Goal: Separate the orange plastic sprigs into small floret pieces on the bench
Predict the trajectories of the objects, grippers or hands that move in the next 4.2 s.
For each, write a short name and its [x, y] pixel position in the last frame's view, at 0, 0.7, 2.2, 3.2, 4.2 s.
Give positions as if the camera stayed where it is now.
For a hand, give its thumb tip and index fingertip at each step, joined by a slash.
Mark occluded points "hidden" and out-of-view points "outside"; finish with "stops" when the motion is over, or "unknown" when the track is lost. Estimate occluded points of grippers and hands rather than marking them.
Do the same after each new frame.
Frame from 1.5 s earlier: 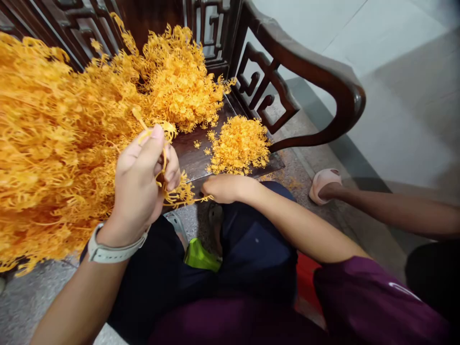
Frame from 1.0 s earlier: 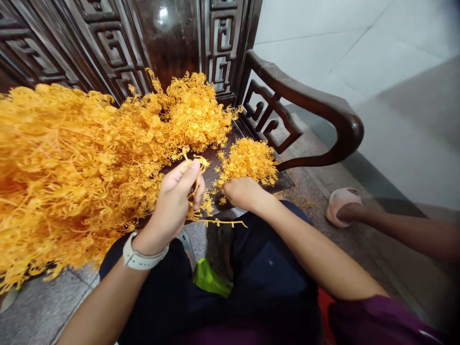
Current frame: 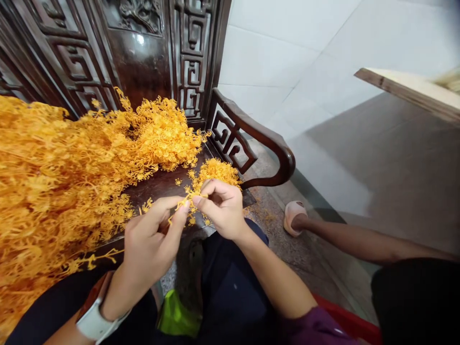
orange plastic sprig: [188, 201] [181, 204] [176, 226] [167, 216] [160, 243]
left hand: [183, 211]/[186, 204] [186, 204]/[176, 225] [177, 195]/[175, 217] [160, 174]/[173, 192] [174, 198]/[168, 223]
right hand: [191, 197]/[204, 206] [186, 205]/[191, 213] [224, 171]/[231, 179] [180, 207]/[182, 205] [230, 160]/[233, 163]

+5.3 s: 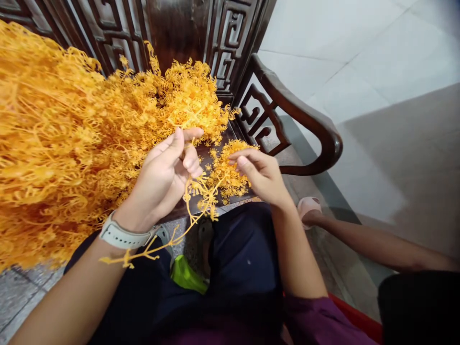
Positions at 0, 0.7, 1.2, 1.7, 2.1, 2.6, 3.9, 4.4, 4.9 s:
orange plastic sprig: [198, 196] [213, 161] [214, 169] [193, 161] [215, 164] [206, 165] [218, 175] [160, 163] [205, 172]
left hand: [192, 120]/[204, 133] [219, 163]/[201, 160] [206, 149]/[181, 152] [183, 138]/[156, 143] [223, 155]/[184, 160] [210, 158]/[186, 161] [230, 159]/[216, 174] [171, 112]/[147, 136] [208, 147]/[201, 152]
right hand: [239, 158]/[232, 160] [245, 154]/[247, 155] [254, 150]/[254, 153] [230, 168]/[233, 172] [235, 167]/[218, 158] [237, 150]/[223, 162] [234, 167]/[231, 170] [243, 172]/[242, 175] [248, 157]/[247, 154]

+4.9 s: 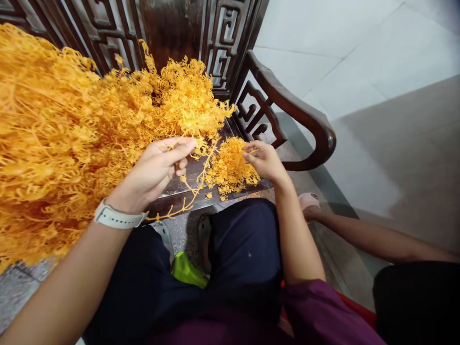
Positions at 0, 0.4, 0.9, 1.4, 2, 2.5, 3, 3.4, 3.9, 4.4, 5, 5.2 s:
orange plastic sprig: [199, 168] [209, 166] [209, 165] [207, 167] [201, 166] [202, 160] [187, 170] [193, 161] [204, 167] [212, 167] [223, 167] [225, 169]
left hand: [202, 144]/[195, 149] [218, 157]/[212, 155] [217, 150]/[205, 153] [216, 156]/[204, 161] [203, 161]/[189, 158] [211, 164]/[192, 158] [192, 149]/[167, 137] [201, 138]/[188, 145] [215, 151]/[209, 158] [223, 157]/[212, 168] [227, 169]/[220, 177] [230, 174]/[226, 180]
right hand: [244, 154]/[243, 151] [246, 149]/[236, 151] [219, 169]/[218, 167] [218, 175]/[216, 178] [211, 172]/[209, 173] [222, 172]/[216, 172] [224, 192]/[223, 194] [226, 167]/[223, 169] [255, 142]/[260, 145] [241, 150]/[243, 145] [235, 158]/[236, 157] [235, 161]/[234, 157]

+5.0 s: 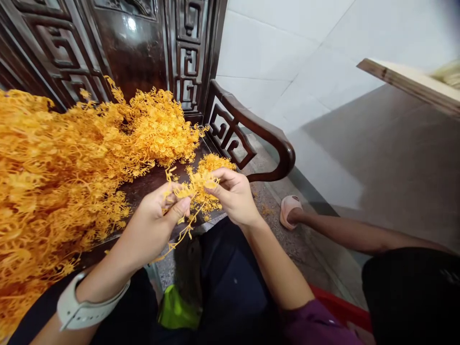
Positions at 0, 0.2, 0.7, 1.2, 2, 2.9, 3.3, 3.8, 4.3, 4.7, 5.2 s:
orange plastic sprig: [190, 196] [193, 198] [188, 200] [179, 191] hidden [178, 197] [172, 202] [164, 208] [150, 197] [165, 205] [170, 196]
left hand: [194, 198]/[189, 207] [198, 203]/[195, 209] [197, 191]/[181, 215] [189, 187]/[179, 208] unknown
right hand: [199, 187]/[204, 184] [200, 190]/[201, 183] [199, 196]/[200, 194] [190, 194]/[193, 191] [203, 195]/[204, 191] [190, 187]/[193, 189] [189, 200]/[193, 197] [179, 207]/[182, 207] [211, 170]/[217, 167] [216, 173]/[219, 171] [188, 197]/[195, 196]

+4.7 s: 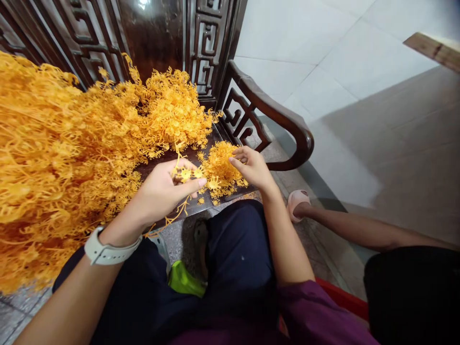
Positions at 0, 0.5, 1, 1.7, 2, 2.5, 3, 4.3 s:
orange plastic sprig: [184, 180] [189, 172] [201, 183] [181, 176] [187, 179] [189, 178] [191, 198] [201, 188]
left hand: [208, 181]/[199, 182] [208, 173]/[195, 191] [220, 186]/[211, 204] [200, 175]/[199, 180] [211, 178]/[200, 182] [210, 188]/[197, 189] [213, 211]/[203, 218] [217, 184]/[205, 207]
right hand: [229, 157]/[232, 155] [207, 174]/[212, 174] [222, 181]/[219, 182] [239, 155]/[242, 155] [231, 156]/[235, 154] [201, 179]/[204, 178] [214, 194]/[214, 198] [216, 173]/[217, 188]

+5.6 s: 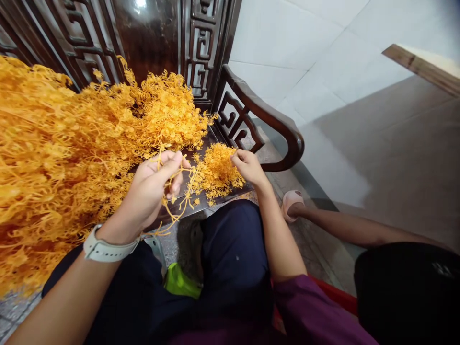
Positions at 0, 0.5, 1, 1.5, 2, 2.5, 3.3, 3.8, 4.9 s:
orange plastic sprig: [181, 182] [177, 193] [163, 174] [171, 188] [419, 192] hidden hidden hidden hidden
left hand: [185, 153]/[188, 166] [174, 155]/[180, 157] [146, 140]/[156, 142] [150, 140]/[167, 142] [180, 147]/[182, 152] [163, 145]/[153, 126] [148, 144]/[151, 140] [149, 131]/[145, 139] unknown
right hand: [233, 155]/[237, 162] [218, 165]/[219, 164] [217, 163]/[215, 164] [177, 189]/[181, 189] [392, 187]/[382, 189] [259, 209]/[256, 206] [172, 132]/[174, 127] [174, 146]/[177, 133] [158, 134]/[157, 136]

